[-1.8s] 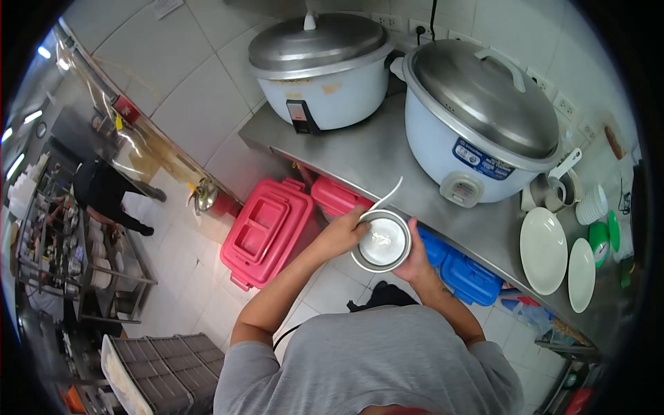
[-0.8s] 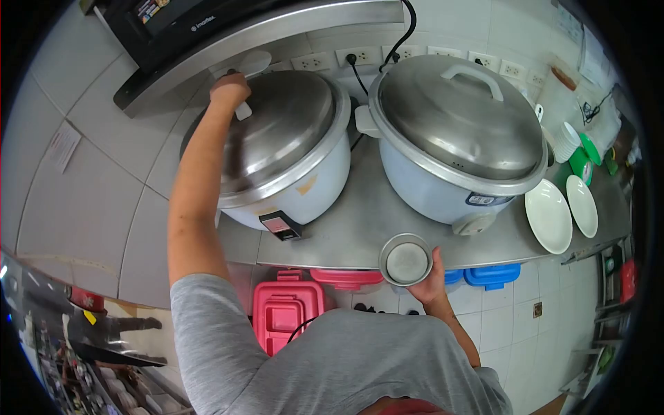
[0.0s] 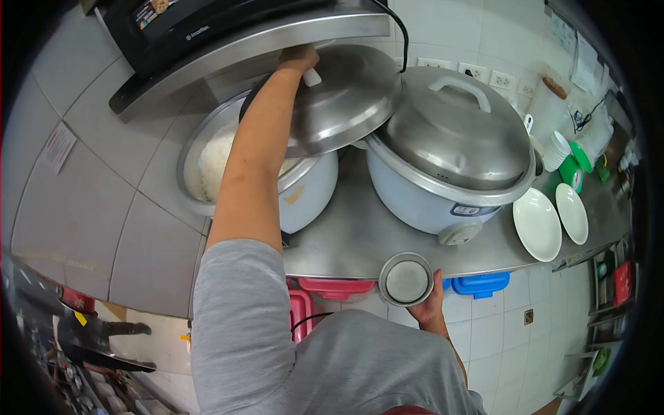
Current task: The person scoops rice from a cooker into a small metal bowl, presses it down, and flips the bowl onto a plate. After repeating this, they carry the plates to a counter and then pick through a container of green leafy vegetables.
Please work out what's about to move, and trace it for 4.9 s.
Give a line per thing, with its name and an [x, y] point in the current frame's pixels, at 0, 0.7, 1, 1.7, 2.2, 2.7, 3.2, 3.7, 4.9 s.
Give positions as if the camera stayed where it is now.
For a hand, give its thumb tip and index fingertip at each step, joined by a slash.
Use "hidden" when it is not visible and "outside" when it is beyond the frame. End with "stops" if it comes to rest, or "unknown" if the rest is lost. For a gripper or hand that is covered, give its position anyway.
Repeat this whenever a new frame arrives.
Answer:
small metal bowl: [406, 280] [421, 281] [445, 282] [447, 282] [438, 278] [447, 282] [466, 294] [481, 304] [440, 285]
white plastic rice paddle: [267, 67] [292, 60] [293, 63] [286, 60] [297, 60] [292, 80] [451, 172] [475, 63] [351, 100]
steel rice cooker lid with white handle: [327, 101] [307, 108] [306, 107] [301, 109] [307, 109] [332, 151] [465, 194] [465, 130] [428, 117]
left hand: [309, 54]/[304, 43] [300, 70]/[281, 73] [296, 75]/[279, 73] [288, 70]/[267, 81] [300, 79]/[278, 86] [301, 119]/[279, 116] [451, 213]/[451, 180] [468, 95]/[454, 83] [349, 116]/[326, 126]
right hand: [441, 268]/[409, 260] [453, 267]/[423, 263] [477, 269]/[449, 263] [478, 269]/[448, 264] [470, 262]/[439, 260] [477, 266]/[447, 263] [495, 280]/[469, 275] [508, 296]/[487, 287] [468, 266]/[438, 268]

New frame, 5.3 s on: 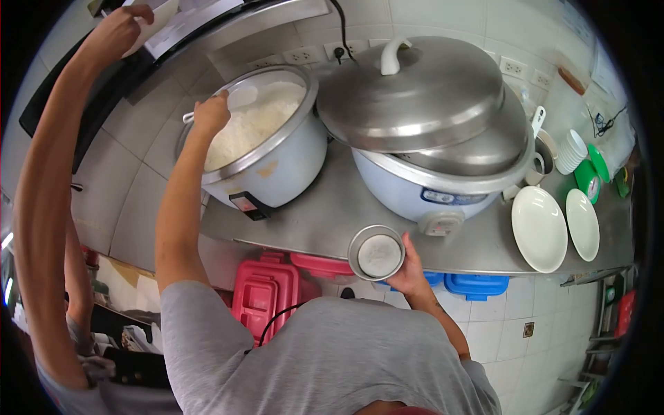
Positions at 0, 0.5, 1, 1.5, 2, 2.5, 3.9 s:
small metal bowl: [377, 253] [331, 227] [333, 230] [329, 226] [326, 219] [319, 218] [315, 218]
white plastic rice paddle: [230, 102] [211, 105] [247, 79] [219, 120] [241, 82] [240, 146] [234, 128]
left hand: [221, 106]/[223, 98] [231, 116]/[233, 115] [239, 84]/[246, 76] [236, 142]/[248, 137] [262, 98]/[267, 95] [237, 150]/[235, 144] [229, 129]/[229, 125]
right hand: [408, 232]/[377, 233] [358, 204]/[329, 210] [358, 200]/[330, 212] [356, 199]/[326, 210] [353, 194]/[325, 204] [347, 191]/[318, 202] [342, 191]/[314, 203]

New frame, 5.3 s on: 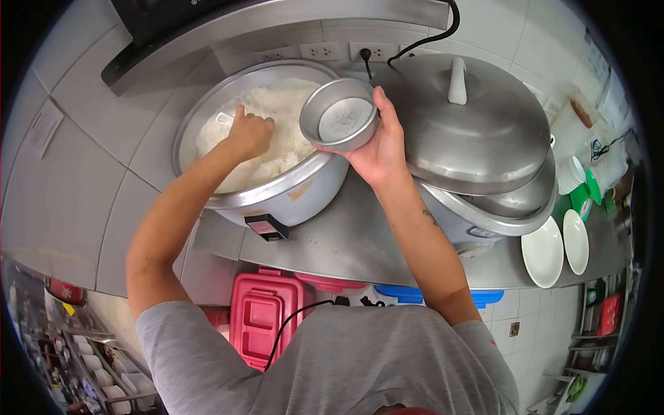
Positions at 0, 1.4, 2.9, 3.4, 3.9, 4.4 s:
small metal bowl: [339, 115] [305, 98] [292, 94] [309, 84] [318, 86] [313, 95]
white plastic rice paddle: [228, 120] [229, 107] [242, 84] [250, 95] [259, 156] [226, 129]
left hand: [258, 138]/[260, 134] [254, 123]/[256, 122] [227, 112]/[233, 94] [238, 102]/[241, 94] [244, 157]/[251, 156] [226, 127]/[227, 133]
right hand: [385, 88]/[343, 90] [331, 63]/[314, 68] [316, 66]/[298, 67] [330, 58]/[323, 58] [351, 60]/[330, 58] [343, 65]/[322, 67]

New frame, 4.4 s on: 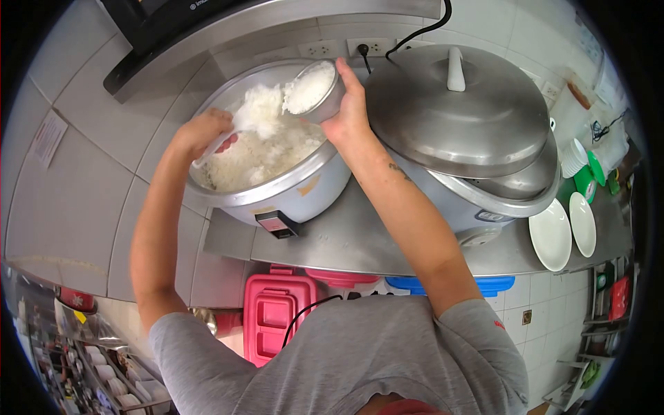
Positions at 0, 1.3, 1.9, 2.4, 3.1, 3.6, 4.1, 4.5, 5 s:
small metal bowl: [315, 91] [295, 96] [282, 101] [395, 193] [555, 265] [556, 221] [555, 209] [560, 229] [552, 235]
white plastic rice paddle: [232, 129] [250, 122] [225, 101] [332, 147] [573, 277] [570, 222] [561, 212] [567, 228] [557, 225]
left hand: [232, 128]/[233, 133] [249, 132]/[259, 125] [218, 125]/[227, 113] [282, 214]/[284, 155] [559, 283]/[570, 274] [559, 230]/[566, 219] [555, 234]/[560, 215] [565, 239]/[563, 227] [561, 238]/[552, 228]
right hand: [343, 61]/[322, 64] [323, 66]/[302, 66] [318, 73]/[281, 75] [465, 163]/[402, 154] [582, 265]/[572, 250] [577, 216]/[567, 206] [573, 201]/[561, 194] [572, 212]/[562, 212] [551, 254]/[552, 231]

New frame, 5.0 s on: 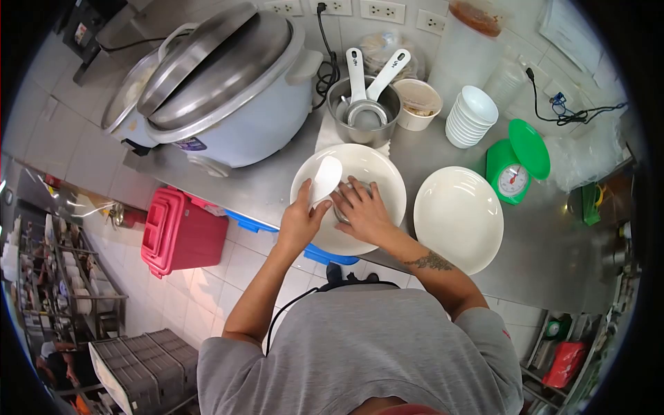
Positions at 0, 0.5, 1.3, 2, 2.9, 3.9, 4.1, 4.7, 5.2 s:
white plastic rice paddle: [325, 181] [320, 174] [335, 69] [332, 66] [336, 61] [369, 95] [365, 111] [377, 229] [378, 227]
small metal bowl: [366, 116] [363, 115] [353, 90] [356, 84] [362, 80] [358, 77] [367, 78] [358, 101] [360, 94]
white plastic serving spoon: [356, 74] [356, 74] [356, 74] [356, 54] hidden [335, 76] stops
white plastic serving spoon: [388, 74] [388, 74] [392, 68] [375, 56] hidden [360, 64] stops
left hand: [327, 201]/[309, 181] [311, 195]/[304, 182] [344, 96]/[330, 85] [343, 90]/[332, 85] [344, 79]/[332, 74] [352, 112]/[354, 83] [344, 136]/[345, 108] [357, 224]/[364, 203] [357, 223]/[366, 203]
right hand: [340, 227]/[333, 191] [376, 117]/[371, 99] [379, 101]/[378, 108] [364, 113]/[361, 114] [377, 114]/[377, 106] [381, 74]/[374, 71] [380, 90]/[377, 86] [370, 99]/[370, 94] [374, 96]/[376, 81]

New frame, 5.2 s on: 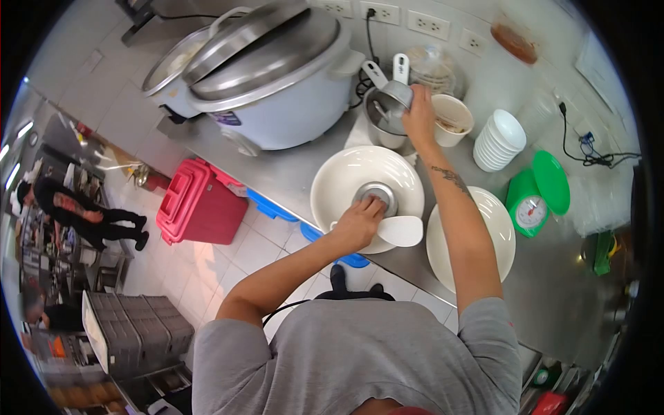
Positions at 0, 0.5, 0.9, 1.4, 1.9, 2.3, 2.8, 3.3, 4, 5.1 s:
white plastic rice paddle: [391, 230] [267, 209] [178, 193] [137, 148] [164, 82] [176, 36] [174, 73] [177, 68] [155, 74] [172, 56]
small metal bowl: [395, 101] [432, 67] [189, 47] [149, 62] [168, 47] [175, 40] [172, 46] [172, 47] [174, 48] [179, 49]
left hand: [372, 223]/[383, 204] [257, 227]/[258, 215] [174, 209]/[179, 211] [133, 157]/[135, 160] [159, 83]/[161, 81] [184, 43]/[190, 39] [169, 72]/[173, 71] [173, 66]/[174, 65] [165, 82]/[165, 82] [179, 64]/[182, 62]
right hand: [408, 104]/[412, 90] [436, 72]/[446, 72] [178, 47]/[199, 36] [154, 48]/[158, 50] [173, 37]/[175, 35] [174, 31]/[182, 28] [171, 36]/[179, 34] [169, 38]/[181, 34] [170, 39]/[184, 34] [175, 37]/[190, 34]

